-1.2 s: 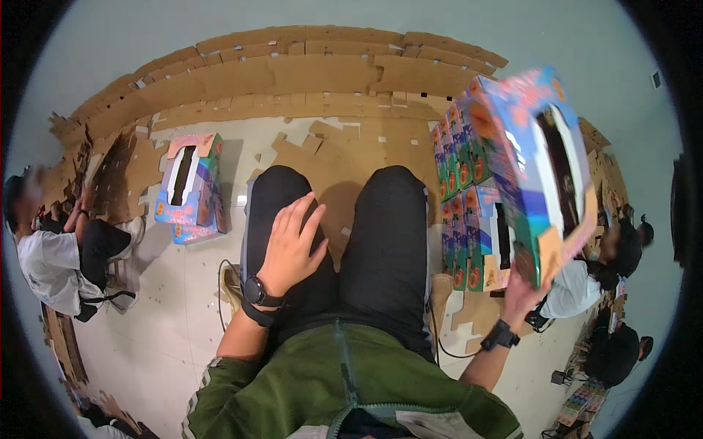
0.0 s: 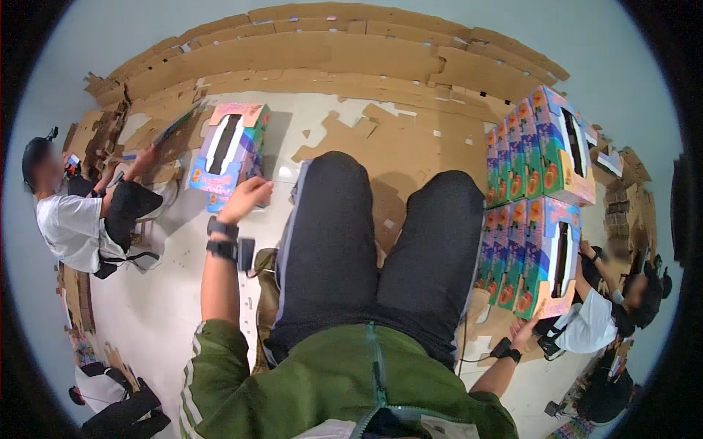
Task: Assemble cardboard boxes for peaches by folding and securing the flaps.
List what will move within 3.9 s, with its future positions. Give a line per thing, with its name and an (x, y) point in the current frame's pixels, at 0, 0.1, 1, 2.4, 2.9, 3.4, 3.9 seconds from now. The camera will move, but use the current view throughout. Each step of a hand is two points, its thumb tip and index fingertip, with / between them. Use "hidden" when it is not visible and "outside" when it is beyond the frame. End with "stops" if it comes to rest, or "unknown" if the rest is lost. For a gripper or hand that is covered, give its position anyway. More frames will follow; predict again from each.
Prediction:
colorful peach box: (231, 147) (231, 147) (231, 152) (400, 202) (403, 195) (403, 210) (404, 206)
left hand: (271, 187)/(271, 188) (249, 180)/(256, 188) (246, 188)/(221, 177) (339, 275)/(346, 195) (343, 270)/(343, 203) (339, 276)/(350, 191) (342, 276)/(353, 199)
right hand: (541, 316)/(526, 315) (545, 322)/(528, 320) (488, 327)/(491, 329) (444, 276)/(468, 215) (444, 281)/(461, 216) (444, 295)/(460, 222) (434, 291)/(454, 228)

